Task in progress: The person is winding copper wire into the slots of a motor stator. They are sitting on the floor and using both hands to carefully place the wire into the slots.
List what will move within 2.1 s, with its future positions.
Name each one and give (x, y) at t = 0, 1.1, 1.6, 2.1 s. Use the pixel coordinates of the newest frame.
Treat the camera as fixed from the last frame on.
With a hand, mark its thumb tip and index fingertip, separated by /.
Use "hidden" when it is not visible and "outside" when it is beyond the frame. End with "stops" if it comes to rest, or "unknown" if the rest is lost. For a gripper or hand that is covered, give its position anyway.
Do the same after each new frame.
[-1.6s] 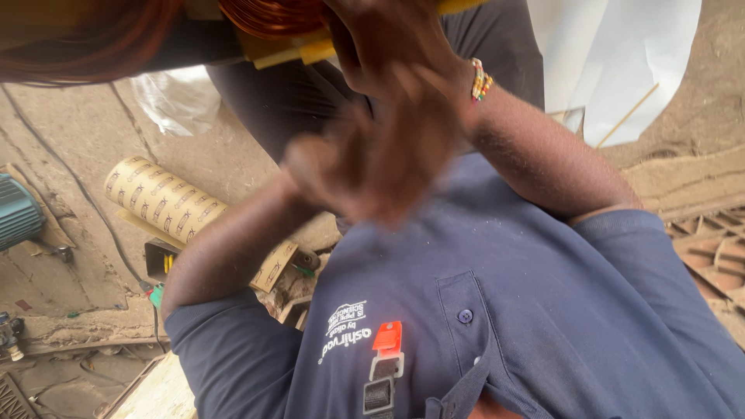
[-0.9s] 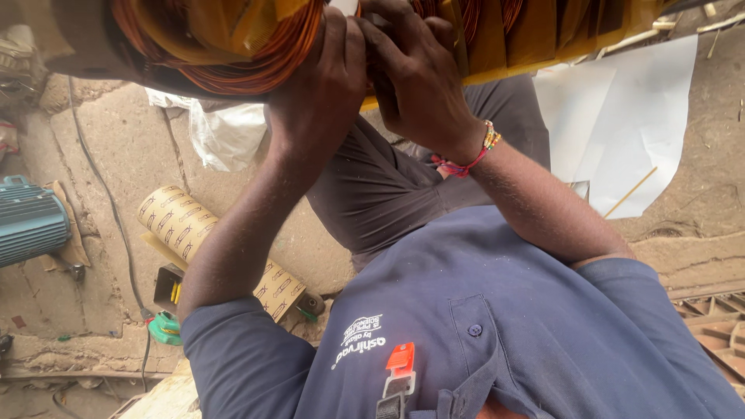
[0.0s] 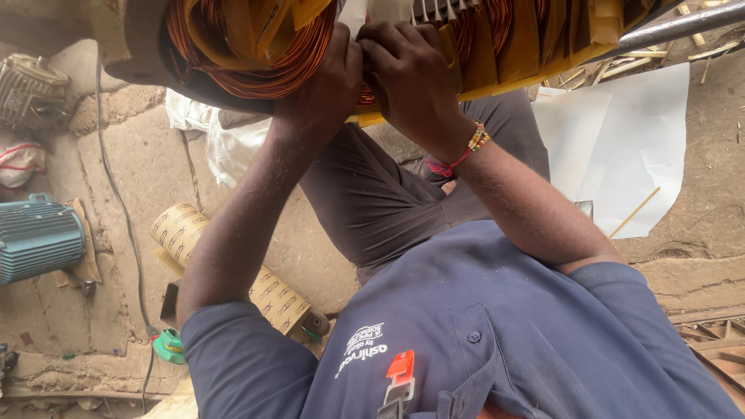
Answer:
left hand: (348, 57)/(344, 45) (352, 55)/(350, 48) (358, 63)/(356, 53) (350, 75)/(349, 60)

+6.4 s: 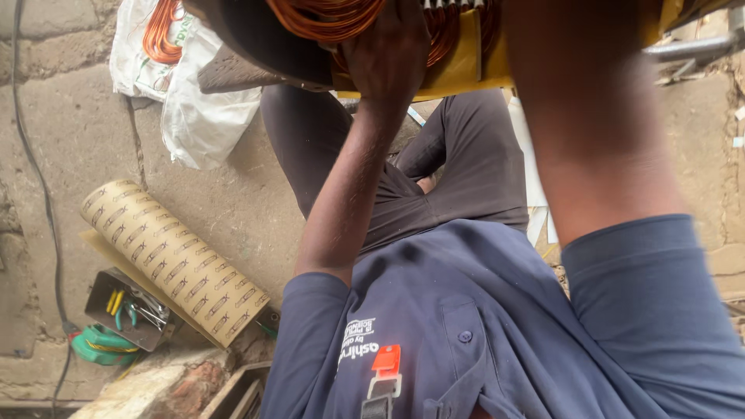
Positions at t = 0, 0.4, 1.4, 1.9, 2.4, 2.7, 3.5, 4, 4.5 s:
copper wire coil: (435, 44) (375, 72) (430, 54) (455, 46) (449, 62) (447, 69) (443, 66) (451, 59) (442, 80)
left hand: (407, 7)/outside (363, 165)/(367, 150) (400, 165)/(399, 143) (428, 56)/(429, 12) (417, 44)/(418, 25) (423, 48)/(421, 38) (411, 51)/(415, 42) (422, 58)/(422, 47) (424, 69)/(425, 39)

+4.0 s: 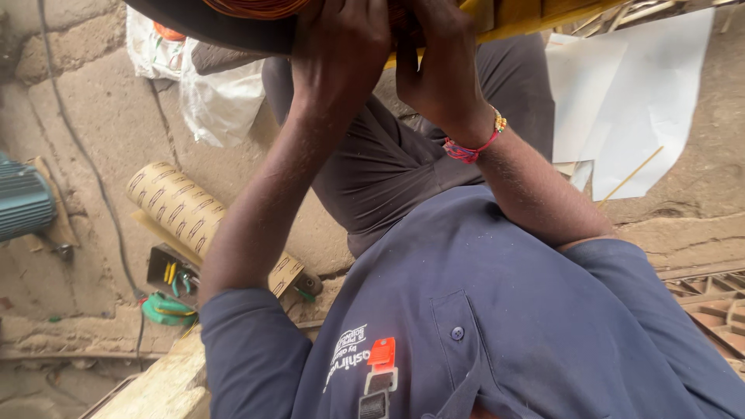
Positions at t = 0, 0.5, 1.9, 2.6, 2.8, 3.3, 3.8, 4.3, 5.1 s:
copper wire coil: (398, 16) (392, 43) hidden hidden hidden hidden hidden hidden (377, 46)
left hand: (368, 19)/(366, 6) (371, 32)/outside (367, 17)/(358, 6) (362, 14)/(347, 18) (361, 12)/(348, 22) unknown
right hand: (401, 30)/(391, 6) (390, 7)/outside unknown

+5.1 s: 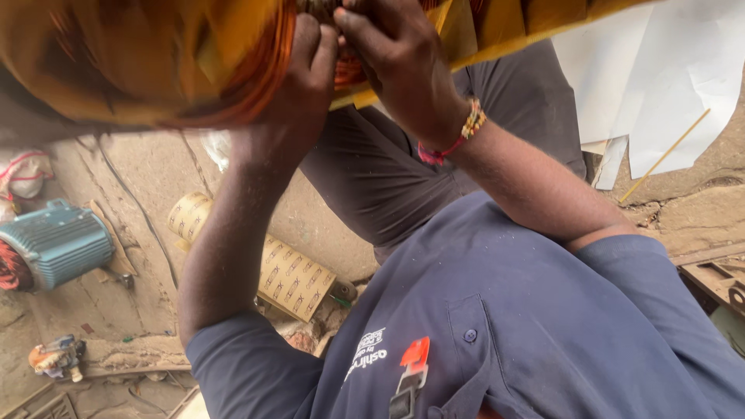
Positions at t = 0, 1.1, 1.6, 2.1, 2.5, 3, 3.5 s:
copper wire coil: (348, 70) (347, 55) (348, 55) (352, 63) (347, 71) (345, 63) (342, 54)
left hand: (322, 53)/(320, 27) (305, 34)/(305, 43) (308, 36)/(306, 46) (322, 46)/(316, 42) (318, 53)/(317, 38) (318, 61)/(314, 28) (316, 61)/(315, 25)
right hand: (348, 33)/(338, 9) (349, 44)/(350, 35) unknown

